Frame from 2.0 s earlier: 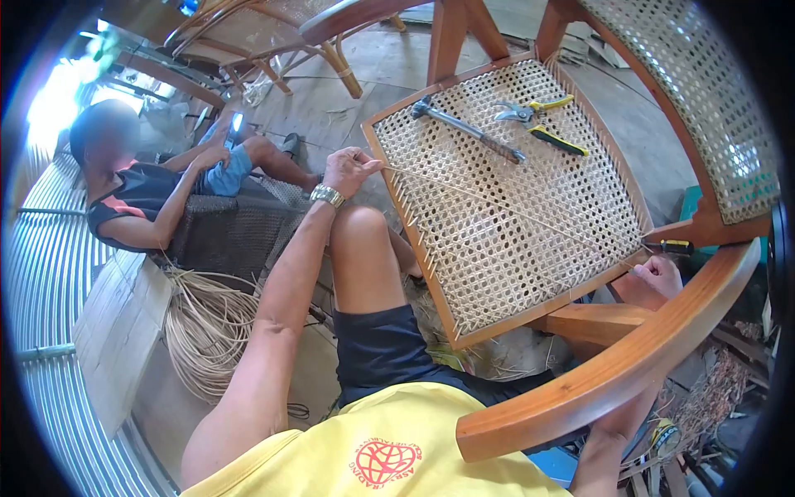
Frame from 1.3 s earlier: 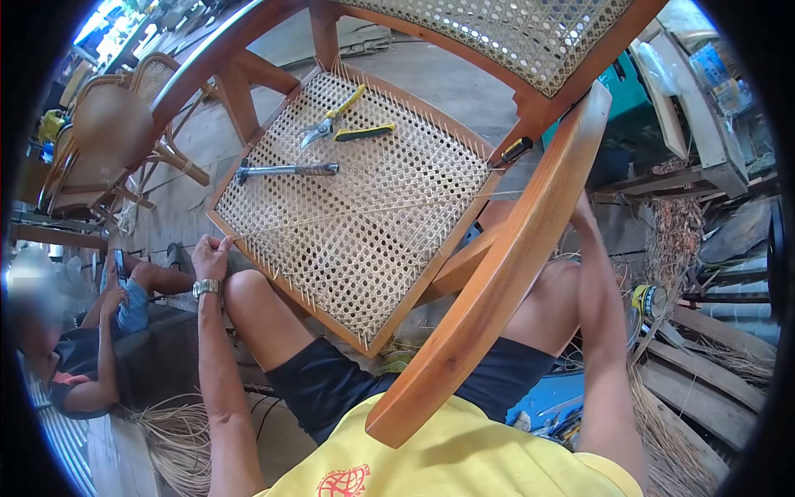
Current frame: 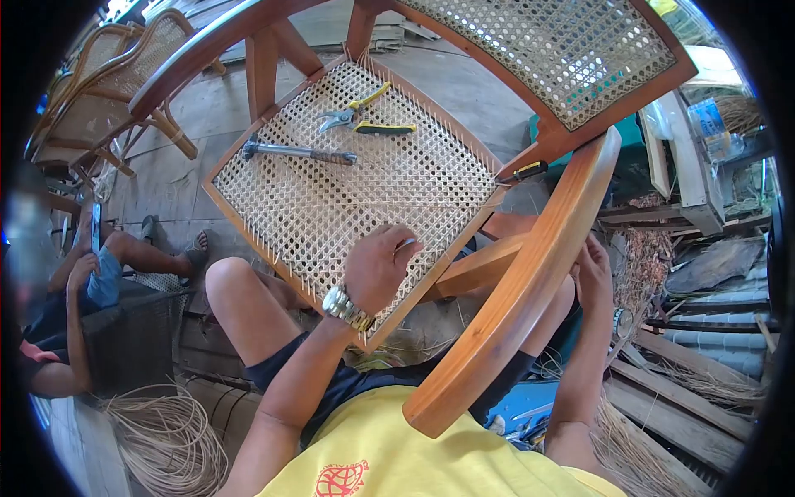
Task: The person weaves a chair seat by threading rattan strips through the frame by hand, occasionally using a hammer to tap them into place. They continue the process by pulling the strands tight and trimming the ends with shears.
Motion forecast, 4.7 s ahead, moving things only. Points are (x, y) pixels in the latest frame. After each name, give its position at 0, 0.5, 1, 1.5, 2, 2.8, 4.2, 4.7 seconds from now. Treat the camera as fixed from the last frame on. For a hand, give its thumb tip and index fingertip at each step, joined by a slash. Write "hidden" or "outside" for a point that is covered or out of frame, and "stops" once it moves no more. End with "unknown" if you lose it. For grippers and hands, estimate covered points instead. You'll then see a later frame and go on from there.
thin rattan strip: (429, 205) (493, 175) (494, 199) (483, 209) (468, 192) (447, 205) stops
small metal knife blade: (405, 244) (465, 141) (389, 74) (420, 137) (436, 175) hidden hidden hidden
left hand: (414, 245)/(410, 241) (501, 150)/(489, 147) (442, 77)/(430, 81) (465, 205)/(453, 203) (465, 191)/(453, 190) (432, 211)/(424, 208) (438, 215)/(426, 223) (442, 209)/(432, 217)
right hand: (572, 239)/(561, 233) (561, 174)/(511, 158) (561, 201)/(544, 195) (526, 203)/(519, 197) (471, 190)/(468, 192) (460, 201)/(462, 196) (459, 197)/(462, 193) (452, 203)/(455, 199)

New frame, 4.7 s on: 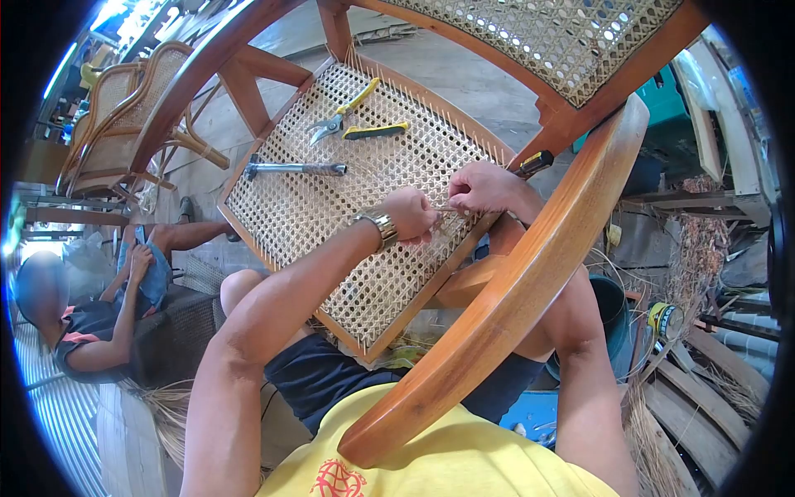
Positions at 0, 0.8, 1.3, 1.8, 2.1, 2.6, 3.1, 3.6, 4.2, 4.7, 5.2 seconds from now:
thin rattan strip: (445, 209) (414, 186) (440, 210) (445, 209) (434, 215) (419, 216) (379, 224) (428, 221) (442, 207) (442, 211) (427, 215)
small metal knife blade: hidden hidden (395, 237) (405, 233) (404, 238) hidden hidden hidden (419, 220) (406, 211) (402, 216)
left hand: (440, 213)/(431, 223) (401, 188)/(383, 201) (408, 227)/(404, 235) (421, 230)/(413, 232) (425, 219)/(421, 231) (389, 217)/(371, 231) (311, 237)/(292, 249) (396, 229)/(368, 237) (424, 238)/(411, 244) (413, 232)/(404, 234) (417, 234)/(405, 235)
right hand: (452, 205)/(457, 199) (427, 188)/(428, 192) (449, 201)/(456, 196) (452, 197)/(457, 192) (441, 213)/(444, 205) (452, 217)/(451, 208) (454, 206)/(452, 196) (463, 193)/(461, 187) (460, 162)/(456, 159) (465, 197)/(476, 195) (446, 200)/(451, 190)

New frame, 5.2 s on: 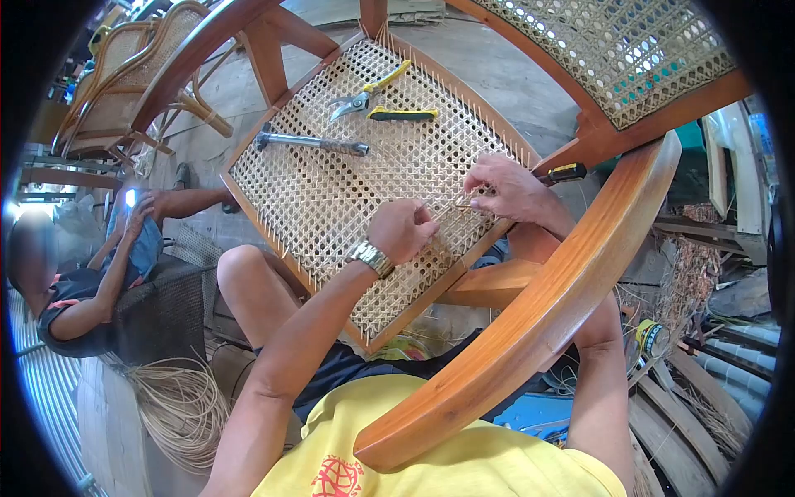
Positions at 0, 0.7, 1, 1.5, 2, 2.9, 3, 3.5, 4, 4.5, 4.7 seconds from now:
thin rattan strip: (450, 209) (453, 208) (449, 215) (468, 206) (476, 195) (451, 210) (450, 210) (452, 211) (452, 210) (471, 211) (476, 205)
small metal knife blade: (423, 206) (418, 213) (416, 216) hidden hidden (401, 201) (403, 203) (402, 201) (397, 198) (452, 218) (459, 214)
left hand: (437, 227)/(424, 226) (437, 228)/(425, 228) (440, 232)/(434, 246) (448, 217)/(433, 219) (469, 221)/(454, 198) (425, 204)/(420, 208) (427, 209)/(423, 209) (429, 211)/(423, 211) (430, 210)/(423, 212) (462, 220)/(463, 206) (459, 220)/(460, 209)
right hand: (472, 196)/(477, 186) (472, 192)/(473, 187) (462, 199)/(467, 196) (484, 193)/(494, 193) (496, 177)/(485, 171) (486, 192)/(485, 185) (483, 191)/(482, 182) (488, 173)/(485, 167) (495, 227)/(493, 215) (497, 216)/(490, 209) (491, 205)/(488, 198)

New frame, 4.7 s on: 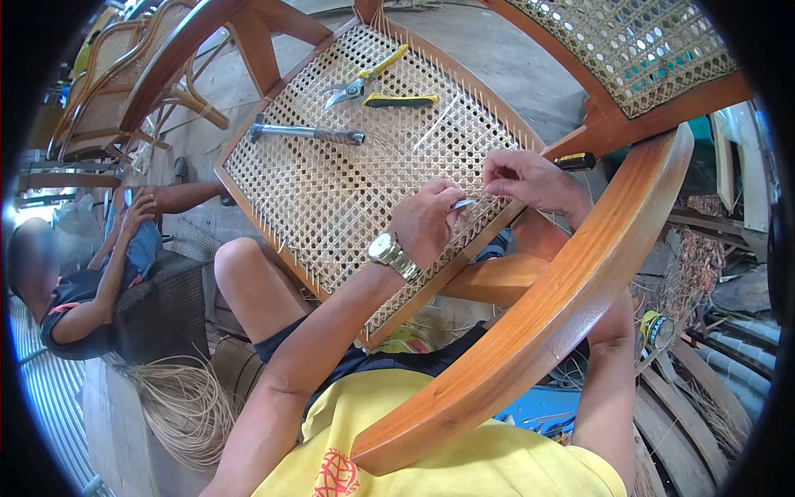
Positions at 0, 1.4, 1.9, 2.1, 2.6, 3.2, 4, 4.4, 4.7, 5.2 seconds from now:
thin rattan strip: (478, 195) (471, 194) (458, 204) (426, 199) (432, 201) (383, 208) (247, 263) (245, 314) (257, 309) (267, 313)
small metal knife blade: (460, 204) (445, 206) (394, 199) (371, 197) (367, 208) (242, 213) (222, 292) (216, 329) hidden hidden
left hand: (460, 210)/(461, 199) (445, 215)/(434, 212) (428, 222)/(416, 224) (386, 207)/(372, 208) (383, 216)/(368, 216) (262, 219)/(251, 220) (233, 272)/(231, 269) (227, 323)/(228, 320) (242, 327)/(241, 330) (258, 335)/(258, 340)
right hand: (493, 195)/(490, 187) (498, 168)/(506, 172) (487, 184)/(496, 180) (476, 206)/(489, 194) (481, 196)/(489, 188) (501, 193)/(497, 184) (357, 383)/(346, 367) (267, 313)/(264, 306) (282, 300)/(282, 298) (291, 301)/(289, 298)

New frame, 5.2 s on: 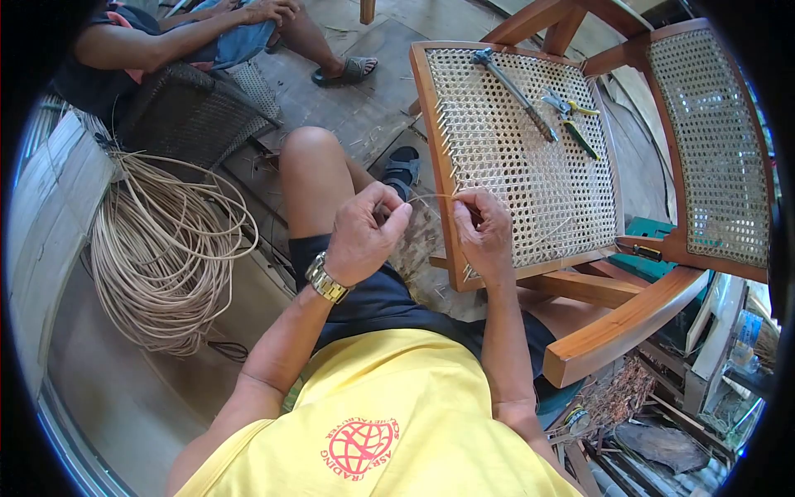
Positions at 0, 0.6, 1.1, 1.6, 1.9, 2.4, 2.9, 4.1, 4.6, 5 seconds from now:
thin rattan strip: (431, 195) (445, 215) (456, 205) (465, 198) (471, 196) (480, 158) (560, 193) (504, 140) (490, 138) (484, 132)
small metal knife blade: hidden hidden (407, 185) (424, 180) (426, 175) (439, 148) (504, 162) (427, 80) (418, 81) (413, 89)
left hand: (407, 210)/(400, 214) (453, 237)/(433, 262) (445, 192)/(449, 185) (459, 187)/(458, 186) (462, 179)/(463, 177) (470, 150)/(476, 156) (525, 176)/(524, 174) (446, 82)/(441, 90) (439, 86)/(435, 92) (437, 88)/(423, 88)
right hand: (460, 203)/(459, 200) (466, 219)/(467, 219) (467, 220)/(498, 182) (469, 210)/(482, 188) (478, 205)/(482, 203) (495, 175)/(499, 172) (482, 145)/(489, 135) (536, 168)/(536, 175) (527, 168)/(529, 173) (524, 166)/(528, 167)

